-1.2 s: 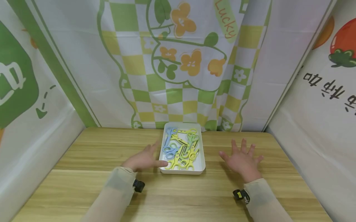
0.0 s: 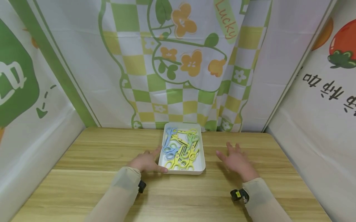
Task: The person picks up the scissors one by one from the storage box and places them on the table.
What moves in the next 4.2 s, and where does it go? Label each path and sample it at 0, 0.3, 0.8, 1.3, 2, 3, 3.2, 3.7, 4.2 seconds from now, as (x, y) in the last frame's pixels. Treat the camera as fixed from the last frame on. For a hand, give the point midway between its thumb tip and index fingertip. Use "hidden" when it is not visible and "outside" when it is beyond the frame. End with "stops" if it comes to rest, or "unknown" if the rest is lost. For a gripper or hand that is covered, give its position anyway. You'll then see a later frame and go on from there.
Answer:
right hand: (216, 145) (211, 141) (203, 139) (193, 144) (191, 157) (195, 154) (195, 153) (200, 153) (200, 154)

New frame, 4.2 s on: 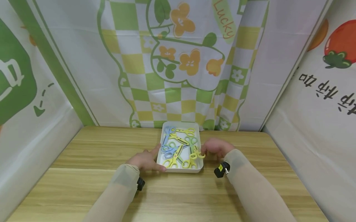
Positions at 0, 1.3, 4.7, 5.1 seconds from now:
yellow scissors: (197, 152) (212, 149) (267, 171) (267, 171)
right hand: (198, 152) (212, 157) unknown

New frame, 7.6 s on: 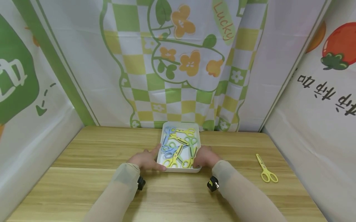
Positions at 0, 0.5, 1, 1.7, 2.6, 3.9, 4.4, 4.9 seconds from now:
yellow scissors: (191, 160) (191, 160) (192, 160) (195, 157) (197, 155) (222, 147) (237, 145) (252, 143)
right hand: (193, 164) (194, 162) (195, 161) (196, 159) (197, 159) (217, 154) (231, 152) (247, 150)

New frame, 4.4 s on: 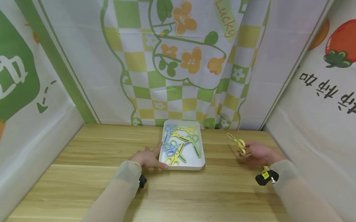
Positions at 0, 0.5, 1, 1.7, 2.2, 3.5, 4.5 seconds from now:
yellow scissors: (238, 144) (253, 142) (255, 156) (249, 166) stops
right hand: (232, 150) (248, 148) (252, 158) (250, 168) (250, 169) (214, 149) (169, 167)

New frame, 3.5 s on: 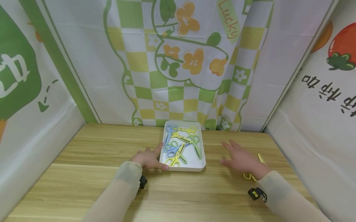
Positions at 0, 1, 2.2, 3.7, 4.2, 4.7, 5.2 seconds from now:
yellow scissors: (176, 157) (176, 156) (182, 153) (188, 156) (193, 152) (203, 145) (224, 139)
right hand: (215, 151) (169, 167) (185, 153) (192, 158) (194, 156) (201, 151) (223, 146)

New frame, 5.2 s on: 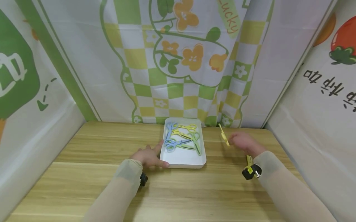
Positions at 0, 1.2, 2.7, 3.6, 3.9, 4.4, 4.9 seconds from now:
yellow scissors: (224, 136) hidden (233, 163) (232, 157) stops

